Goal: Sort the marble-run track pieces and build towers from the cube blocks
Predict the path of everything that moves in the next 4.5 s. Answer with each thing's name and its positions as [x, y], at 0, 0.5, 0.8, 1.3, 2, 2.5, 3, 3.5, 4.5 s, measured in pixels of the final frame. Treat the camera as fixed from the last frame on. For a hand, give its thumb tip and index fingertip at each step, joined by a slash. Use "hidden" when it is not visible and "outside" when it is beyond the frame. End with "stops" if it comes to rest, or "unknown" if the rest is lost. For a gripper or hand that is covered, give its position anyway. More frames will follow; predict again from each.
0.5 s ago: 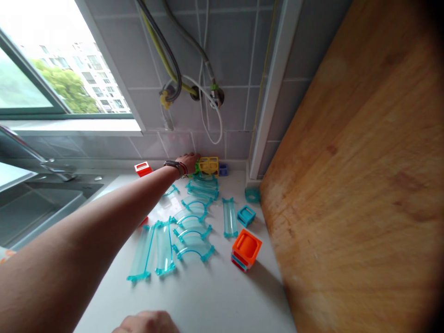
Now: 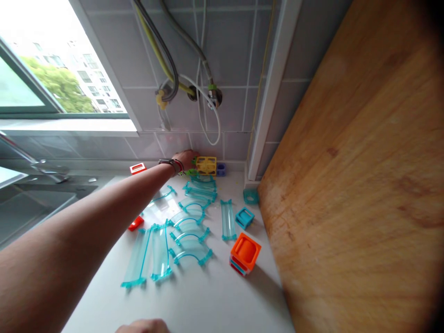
blue cube block: [221, 169] [215, 178] [166, 227] [110, 259] [134, 239] [236, 260] [196, 278] [233, 315] [238, 278]
yellow cube block: [211, 164] [199, 175] [109, 251] outside [114, 302] [66, 243] outside [89, 233] [128, 251]
yellow cube block: hidden hidden hidden [59, 320] [98, 307] [60, 256] [7, 234] [80, 240] [109, 252]
yellow cube block: hidden hidden hidden outside [67, 325] [65, 285] [20, 237] [54, 254] [118, 287]
yellow cube block: hidden hidden hidden outside hidden hidden outside [27, 269] [96, 283]
green cube block: hidden [166, 172] [25, 308] outside outside outside outside [76, 281] [94, 331]
green cube block: hidden hidden hidden outside outside outside [36, 273] [49, 303] outside
green cube block: hidden hidden hidden outside outside outside [3, 279] [64, 293] [81, 325]
green cube block: hidden hidden hidden outside outside outside [8, 298] [24, 321] outside
left hand: [197, 168]/[200, 157] [176, 182]/[179, 167] [70, 307]/[75, 262] outside outside/[121, 290] [22, 304]/[78, 242] outside/[18, 218] [72, 263]/[95, 230] [96, 285]/[130, 248]

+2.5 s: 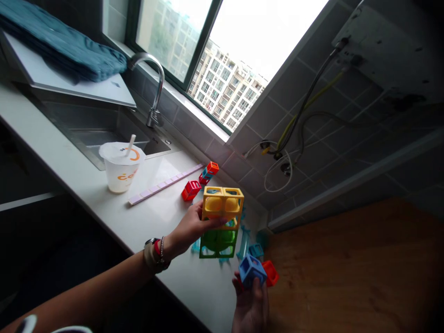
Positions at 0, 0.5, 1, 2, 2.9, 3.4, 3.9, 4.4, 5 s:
blue cube block: [252, 272] [219, 264] [230, 307] [238, 287] stops
yellow cube block: [232, 203] [192, 161] [207, 194] [219, 219] [234, 242] [255, 280] [249, 279] [242, 267] [242, 267]
yellow cube block: [213, 202] [174, 164] [190, 191] [204, 211] [212, 224] [200, 203] [199, 206] [208, 232] [196, 179]
yellow cube block: [230, 222] [193, 174] [199, 194] [211, 233] [211, 246] [206, 223] [205, 225] [198, 256] [195, 218]
yellow cube block: hidden [176, 173] [183, 189] [198, 219] [201, 231] [194, 214] [193, 217] [187, 211] [178, 203]
green cube block: [228, 237] [194, 189] [197, 217] [201, 251] [197, 261] [197, 241] [197, 244] [190, 241] [182, 236]
green cube block: [225, 250] [194, 199] [193, 219] [191, 266] [186, 273] [189, 256] [188, 259] [169, 271] [168, 250]
green cube block: [210, 237] [178, 190] [183, 216] [186, 241] [187, 249] [184, 232] [183, 235] [176, 232] [168, 229]
green cube block: [208, 250] [178, 202] [178, 218] [177, 255] [176, 258] [175, 245] [174, 249] [158, 256] [156, 240]
left hand: [228, 220]/[226, 202] [189, 171]/[189, 162] [201, 205]/[200, 192] [209, 227]/[213, 217] [216, 224]/[219, 227] [205, 204]/[209, 211] [204, 207]/[208, 212] [208, 241]/[212, 234] [193, 217]/[196, 206]
right hand: [256, 278]/[255, 266] [216, 263]/[225, 250] [228, 310]/[236, 287] [224, 282]/[223, 278] [237, 244]/[235, 235] [254, 288]/[264, 272] [247, 287]/[258, 289] [212, 242]/[216, 230] [207, 188]/[207, 191]

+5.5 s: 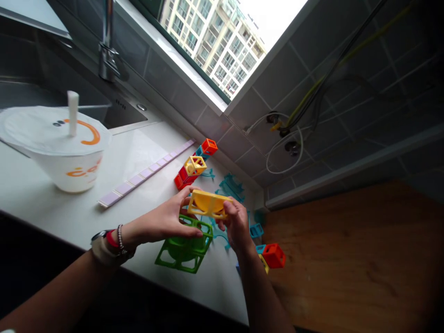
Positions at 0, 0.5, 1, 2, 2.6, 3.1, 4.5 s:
yellow cube block: [220, 207] [215, 198] [225, 140] [216, 139] stops
yellow cube block: [199, 203] [195, 195] [196, 198] [218, 200] [208, 184] [204, 186] [204, 186]
green cube block: [200, 237] [196, 233] [195, 234] [189, 245] [180, 242] [188, 233] [229, 228]
green cube block: [189, 260] [185, 253] [182, 256] [174, 271] [162, 266] [172, 255] [224, 252]
green cube block: [174, 235] [176, 227] [176, 229] [173, 240] [162, 238] [168, 228] [212, 221]
green cube block: [169, 255] [164, 246] [162, 248] [154, 258] [142, 255] [151, 246] [205, 246]
left hand: [204, 231]/[204, 198] [204, 203]/[205, 190] [207, 204]/[205, 199] [207, 214]/[205, 199] [201, 210]/[201, 205] [199, 197]/[199, 197] [226, 240]/[221, 215]
right hand: [226, 200]/[221, 206] [219, 195]/[215, 196] [225, 138]/[226, 143] [219, 203]/[223, 195] [204, 183]/[209, 176] [212, 198]/[209, 196] [238, 239]/[234, 229]

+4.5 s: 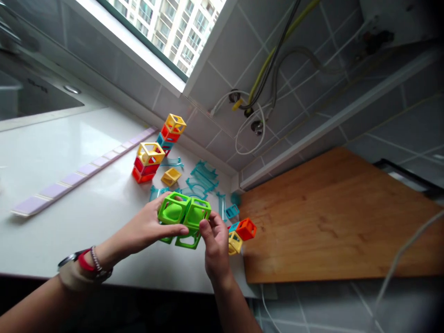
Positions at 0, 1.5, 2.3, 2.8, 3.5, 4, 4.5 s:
green cube block: [197, 214] [242, 241] stops
green cube block: [189, 238] [190, 233] [187, 237] [205, 236] [136, 194] [130, 219] [121, 222]
green cube block: [173, 210] [178, 209] [175, 212] [111, 189] [62, 218] [61, 214] [41, 210]
green cube block: [167, 236] [172, 235] [164, 238] [115, 213] [89, 234] [81, 235] [64, 231]
left hand: [189, 226]/[185, 202] [193, 227]/[189, 205] [186, 232]/[185, 205] [140, 198]/[126, 188] [99, 219]/[88, 207] [95, 221]/[82, 206] [101, 224]/[42, 195]
right hand: [201, 222]/[200, 213] [241, 261]/[254, 256] [181, 250]/[184, 235] [205, 248]/[202, 234] [135, 197]/[146, 189] [125, 235]/[140, 202] [111, 238]/[125, 217]

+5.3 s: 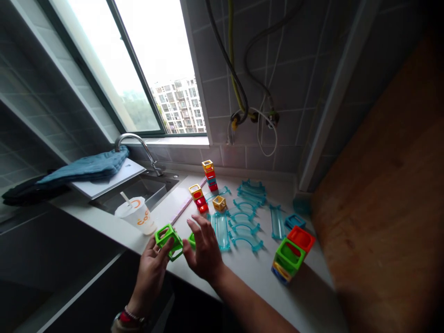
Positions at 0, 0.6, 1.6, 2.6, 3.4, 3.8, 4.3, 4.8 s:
green cube block: [192, 240] [192, 240] [191, 217] [194, 211] stops
green cube block: [165, 237] [203, 223] [200, 228] [194, 230] [162, 235] [172, 182] [199, 154] [214, 169]
green cube block: [175, 249] [197, 241] [201, 244] [197, 247] [179, 261] [179, 259] stops
left hand: [173, 240]/[168, 228] [188, 245]/[189, 229] [195, 218]/[193, 215] [185, 221]/[181, 211] [153, 231]/[165, 230] [174, 184]/[167, 177] [204, 152]/[199, 150] [221, 174]/[219, 168]
right hand: [186, 245]/[187, 221] [206, 226]/[207, 214] [211, 226]/[208, 222] [207, 226]/[201, 224] [177, 256]/[179, 240] [177, 257]/[177, 246] stops

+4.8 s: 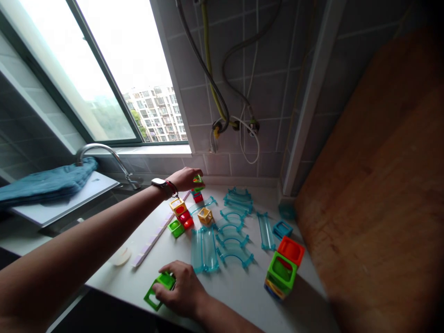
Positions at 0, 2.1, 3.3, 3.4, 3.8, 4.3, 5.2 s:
green cube block: [160, 290] [161, 291] [168, 267] [165, 268] [168, 260] [232, 269] [204, 207]
left hand: [205, 186]/[203, 179] [214, 188]/[217, 182] [148, 264]/[147, 254] [150, 292]/[146, 271] [169, 276]/[162, 256] [230, 286]/[234, 258] [200, 210]/[209, 205]
right hand: [155, 291]/[158, 273] [153, 292]/[155, 275] [169, 267]/[173, 247] [166, 271]/[171, 248] [187, 246]/[181, 234] [186, 248]/[156, 267] [172, 263]/[158, 264]

